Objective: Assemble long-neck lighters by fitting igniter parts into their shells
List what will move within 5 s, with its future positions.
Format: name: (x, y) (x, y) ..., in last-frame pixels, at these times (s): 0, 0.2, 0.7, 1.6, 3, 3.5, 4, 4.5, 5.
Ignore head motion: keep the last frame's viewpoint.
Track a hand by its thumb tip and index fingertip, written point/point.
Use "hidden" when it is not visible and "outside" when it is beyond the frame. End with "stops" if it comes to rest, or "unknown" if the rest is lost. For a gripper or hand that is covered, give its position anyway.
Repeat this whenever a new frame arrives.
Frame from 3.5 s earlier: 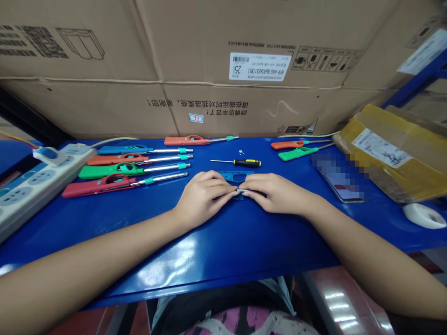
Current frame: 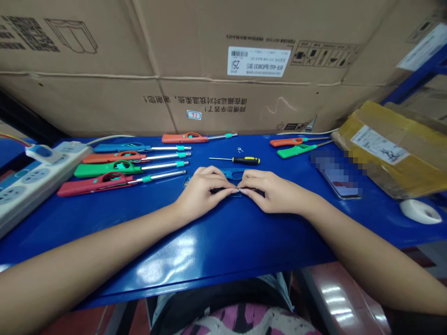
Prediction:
open blue long-neck lighter with wires: (235, 193) (237, 192) (238, 191) (238, 194) (240, 192) (240, 191) (230, 193) (226, 196) (227, 196)
left hand: (236, 192)/(237, 191) (237, 193)/(237, 192) (238, 193)/(238, 194) (238, 196)/(242, 195) (237, 197)/(242, 195) (238, 198)/(241, 197) (217, 202)/(224, 193) (218, 203)/(225, 201) (218, 205)/(225, 203)
right hand: (244, 191)/(238, 195) (244, 191)/(242, 195) (246, 191)/(244, 194) (244, 192)/(245, 196) (250, 194)/(248, 196) (248, 193)/(248, 195) (248, 195)/(247, 194) (236, 197)/(235, 200) (236, 196)/(234, 200)

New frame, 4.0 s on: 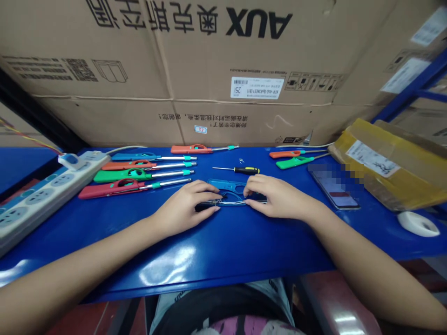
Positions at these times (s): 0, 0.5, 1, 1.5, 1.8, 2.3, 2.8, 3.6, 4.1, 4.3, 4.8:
open blue long-neck lighter with wires: (230, 200) (227, 203) (228, 203) (228, 204) (227, 206) (228, 207) stops
left hand: (219, 208)/(225, 200) (220, 209)/(226, 208) (219, 211)/(226, 209) (220, 208)/(226, 206) (219, 208)/(226, 206) (221, 213)/(227, 209) (219, 216)/(228, 213) (221, 214)/(231, 212) (222, 213)/(229, 208) (222, 214)/(228, 209) (221, 213)/(225, 208)
right hand: (247, 202)/(246, 201) (236, 204)/(235, 207) (236, 204)/(234, 207) (236, 204)/(231, 208) (236, 204)/(231, 208) (236, 212)/(231, 210) (235, 213)/(233, 213) (243, 206)/(246, 209) (241, 210)/(245, 213) stops

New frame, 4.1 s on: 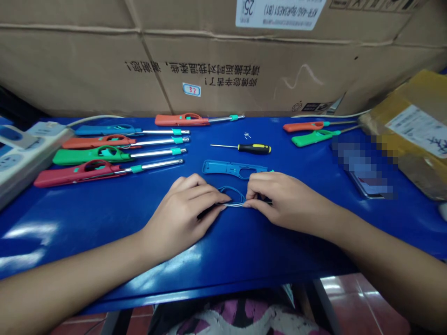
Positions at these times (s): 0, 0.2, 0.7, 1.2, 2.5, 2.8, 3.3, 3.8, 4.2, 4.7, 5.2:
left hand: (223, 207)/(233, 200) (223, 207)/(231, 201) (222, 206)/(227, 200) (222, 208)/(228, 206) (220, 210)/(223, 210) (216, 207)/(220, 210) (215, 203)/(217, 205) (215, 202)/(214, 201) (217, 203)/(213, 206) (218, 210)/(220, 212) (219, 207)/(220, 212)

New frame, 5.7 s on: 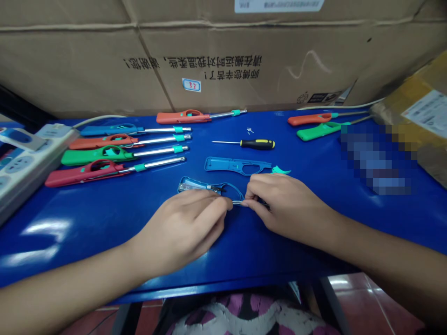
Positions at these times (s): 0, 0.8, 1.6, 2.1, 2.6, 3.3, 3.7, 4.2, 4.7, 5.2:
left hand: (223, 214)/(229, 210) (220, 238)/(240, 220) (228, 237)/(237, 216) (228, 242)/(239, 218) (233, 186)/(237, 177) (210, 187)/(214, 188) (206, 205)/(228, 193) (202, 201)/(221, 188) (195, 220)/(218, 191) (193, 213)/(209, 183)

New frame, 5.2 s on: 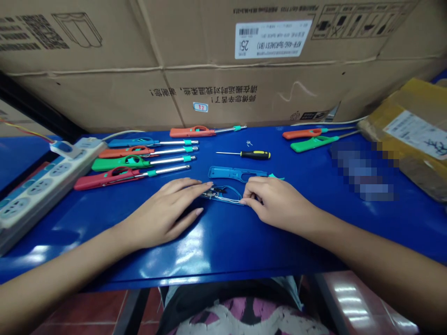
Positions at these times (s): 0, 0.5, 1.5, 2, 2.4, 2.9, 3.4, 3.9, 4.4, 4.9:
open blue long-neck lighter with wires: (223, 195) (230, 195) (224, 195) (229, 198) (232, 201) (235, 201) (237, 203) (235, 202) (228, 203) (228, 204)
small teal trigger piece: (275, 177) (275, 177) (275, 177) hidden hidden hidden (273, 178) (260, 179) (241, 197) (238, 200)
left hand: (199, 211)/(213, 186) (228, 233)/(229, 193) (214, 221)/(213, 188) (208, 220)/(215, 192) (218, 202)/(235, 201) (220, 198)/(238, 201) (222, 196)/(240, 198) (221, 204)/(231, 191) (216, 212)/(227, 199) (217, 213)/(228, 201)
right hand: (245, 197)/(248, 203) (246, 196)/(248, 201) (244, 198)/(249, 203) (249, 199)/(254, 203) (251, 201)/(255, 205) (252, 201)/(255, 205) (271, 177)/(271, 175) (266, 184)/(267, 187) (249, 198)/(254, 202) (246, 202)/(248, 207)

